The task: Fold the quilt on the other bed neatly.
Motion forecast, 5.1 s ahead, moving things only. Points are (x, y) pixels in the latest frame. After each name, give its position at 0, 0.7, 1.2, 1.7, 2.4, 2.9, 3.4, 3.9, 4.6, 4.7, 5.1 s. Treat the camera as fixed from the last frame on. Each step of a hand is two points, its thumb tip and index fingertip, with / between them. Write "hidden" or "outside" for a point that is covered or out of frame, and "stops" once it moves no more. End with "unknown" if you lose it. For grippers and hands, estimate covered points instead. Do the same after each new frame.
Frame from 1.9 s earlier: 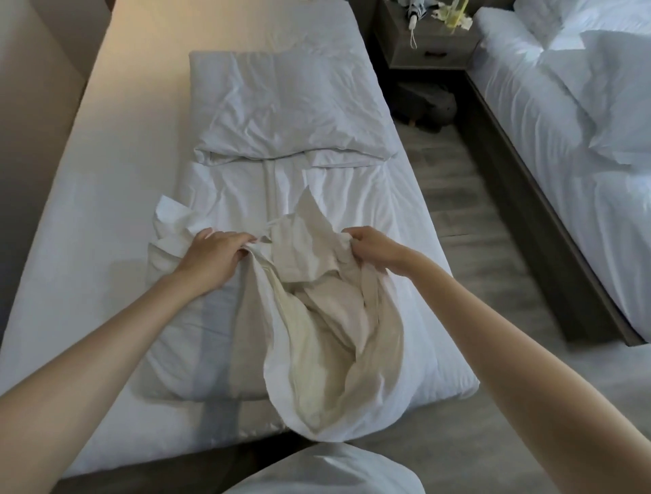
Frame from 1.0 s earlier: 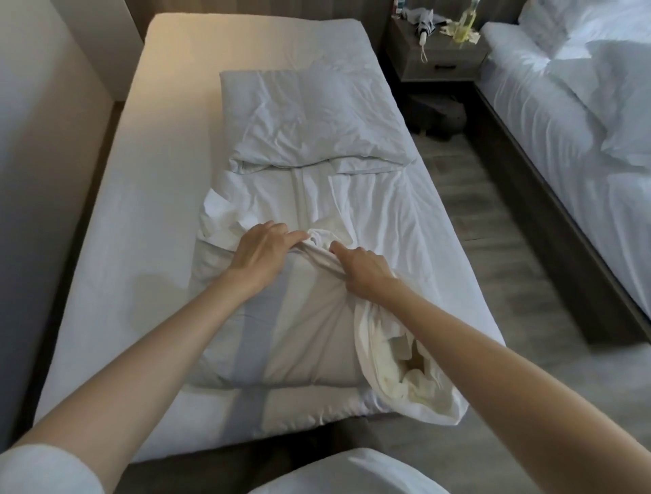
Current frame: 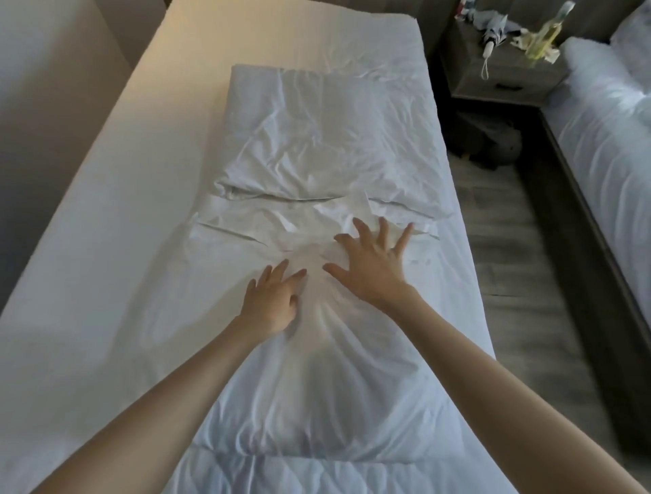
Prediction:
white quilt: (320, 239) (338, 238) (334, 223) (339, 224) (331, 219) (325, 218) (326, 223) (325, 226) (323, 225) stops
left hand: (295, 293)/(303, 265) (323, 269)/(320, 255) (296, 205)/(296, 203) (308, 191)/(304, 193) (358, 227)/(368, 213) (352, 248)/(347, 233) (350, 247)/(347, 234) (358, 263)/(359, 240) (359, 270)/(358, 249) (360, 270)/(360, 248) (339, 264)/(338, 241)
right hand: (325, 264)/(336, 235) (390, 275)/(419, 277) (421, 227)/(442, 204) (435, 253)/(437, 274) (425, 251)/(442, 253) (437, 253)/(440, 253) (443, 306)/(436, 328) (446, 313)/(456, 306) (458, 230)/(450, 229) (459, 218)/(447, 218) (419, 230)/(422, 213)

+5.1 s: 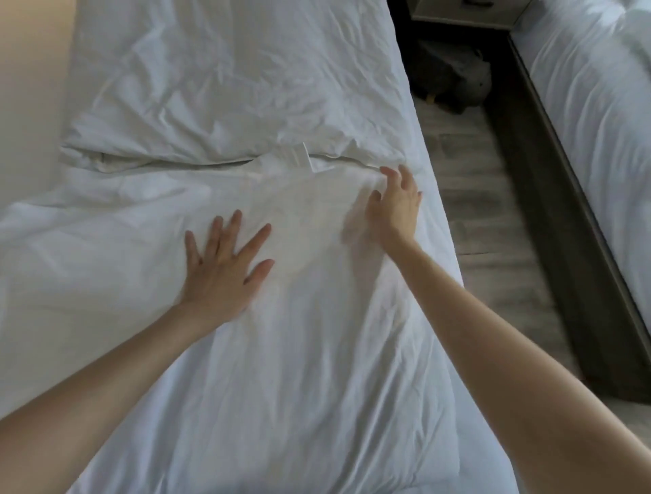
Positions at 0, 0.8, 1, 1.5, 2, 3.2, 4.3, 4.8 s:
white quilt: (239, 194) (262, 203) (264, 201) (267, 207) (263, 197) (242, 209) stops
left hand: (266, 258)/(264, 223) (61, 220)/(60, 192) (38, 209)/(38, 196) outside outside (199, 390)/(188, 351) unknown
right hand: (380, 196)/(382, 171) (233, 257)/(246, 218) (231, 257)/(248, 219) (230, 257)/(245, 222) (234, 252)/(244, 216) (400, 393)/(410, 355) unknown

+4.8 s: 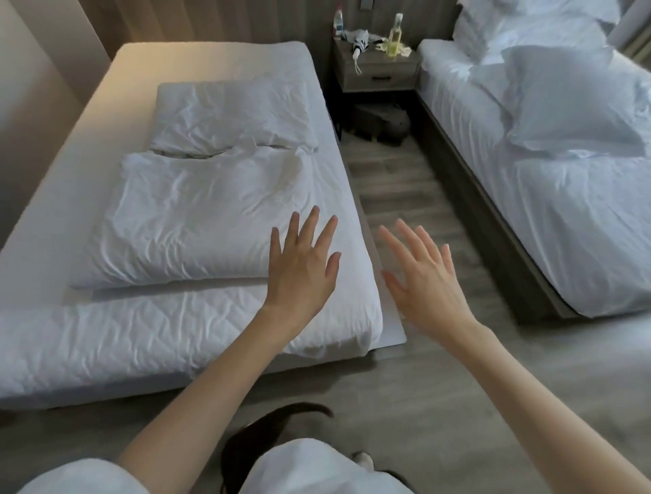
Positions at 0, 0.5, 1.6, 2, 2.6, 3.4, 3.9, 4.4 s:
left hand: (338, 251)/(332, 213) (424, 191)/(412, 167) (423, 148)/(407, 140) (364, 167)/(348, 168) (320, 195)/(299, 199) (318, 223)/(297, 214) (319, 215)/(297, 213) (302, 143)/(285, 144)
right hand: (383, 267)/(385, 223) (463, 187)/(458, 152) (422, 96)/(403, 90) (363, 110)/(349, 110) (301, 148)/(298, 153) (298, 162)/(289, 162) (297, 155)/(291, 154) (303, 106)/(292, 101)

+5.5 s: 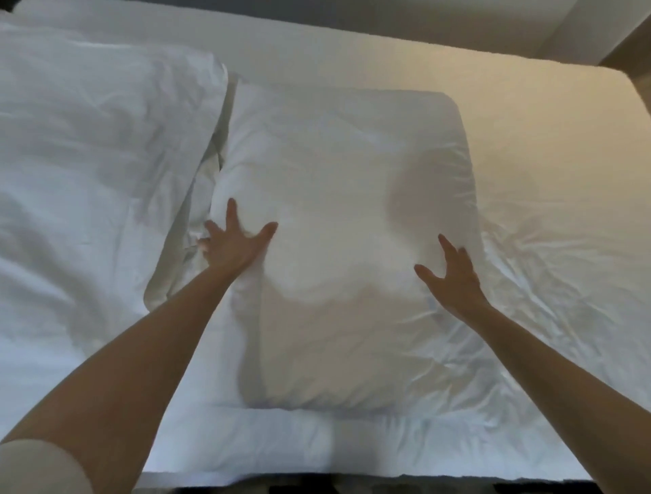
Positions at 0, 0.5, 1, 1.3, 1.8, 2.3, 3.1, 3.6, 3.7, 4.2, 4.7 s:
white quilt: (234, 224) (245, 229) (262, 222) (254, 229) (263, 230) (277, 228) (267, 230) (218, 217) (187, 198) (42, 176) (69, 183)
left hand: (274, 223)/(231, 202) (273, 191)/(228, 198) (311, 165)/(294, 143) (291, 183)/(271, 151) (313, 200)/(273, 175) (314, 203)/(285, 183) (291, 220)/(281, 189) (68, 97)/(81, 59) outside outside outside
right hand: (415, 265)/(440, 235) (410, 254)/(457, 222) (425, 250)/(458, 225) (421, 242)/(461, 228) (472, 228)/(471, 222) (467, 239)/(475, 236) (491, 190)/(491, 199) outside outside outside outside

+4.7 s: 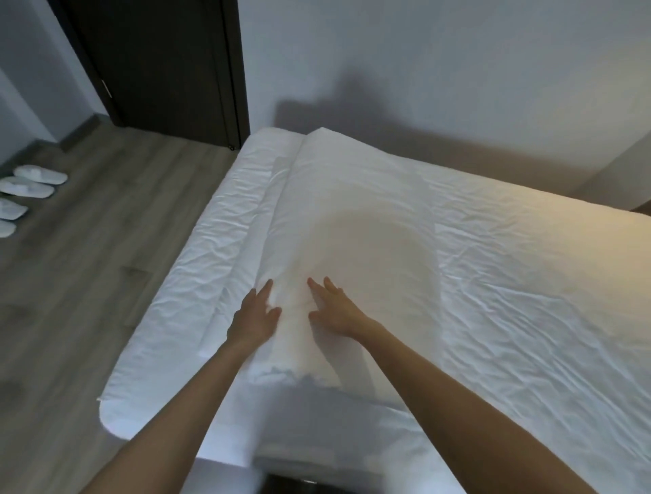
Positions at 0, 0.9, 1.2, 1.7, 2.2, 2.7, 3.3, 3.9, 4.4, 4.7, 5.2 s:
white quilt: (346, 270) (350, 266) (350, 266) (350, 266) (350, 266) (350, 266) (332, 254) (316, 214) (293, 201) (285, 182) (303, 208)
left hand: (280, 306)/(268, 278) outside outside outside (82, 115)/(102, 85) (189, 141)/(214, 120) (285, 192)/(325, 190) (307, 146)/(326, 151) (255, 154)/(277, 164) (272, 149)/(283, 161) (299, 210)/(323, 214)
right hand: (312, 313)/(313, 278) (75, 340)/(110, 292) outside/(38, 242) (30, 192)/(60, 158) (102, 202)/(138, 183) (145, 223)/(178, 208) (257, 289)/(309, 275) (274, 254)/(280, 247) (205, 249)/(235, 252) (237, 216)/(256, 225) (292, 227)/(314, 233)

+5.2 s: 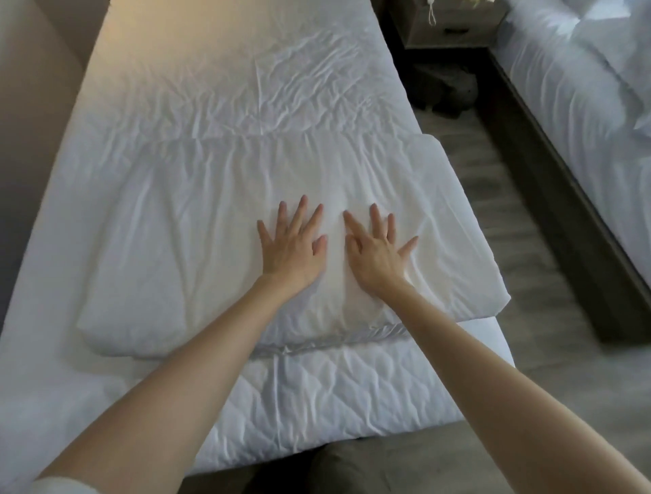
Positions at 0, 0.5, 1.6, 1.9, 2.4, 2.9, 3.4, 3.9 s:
white quilt: (295, 244) (274, 243) (276, 239) (275, 236) (275, 240) (289, 235) (288, 237) (304, 235)
left hand: (321, 234)/(317, 204) (330, 267)/(326, 241) (329, 259)/(323, 233) (330, 260)/(323, 234) (330, 261)/(320, 235) (263, 261)/(263, 237) (165, 274)/(140, 248) (168, 191)/(145, 179)
right hand: (352, 233)/(350, 207) (414, 249)/(421, 222) (350, 171)/(348, 154) (415, 187)/(421, 169) (416, 252)/(421, 227) (298, 255)/(293, 228) (289, 247)/(288, 216) (281, 219)/(292, 191)

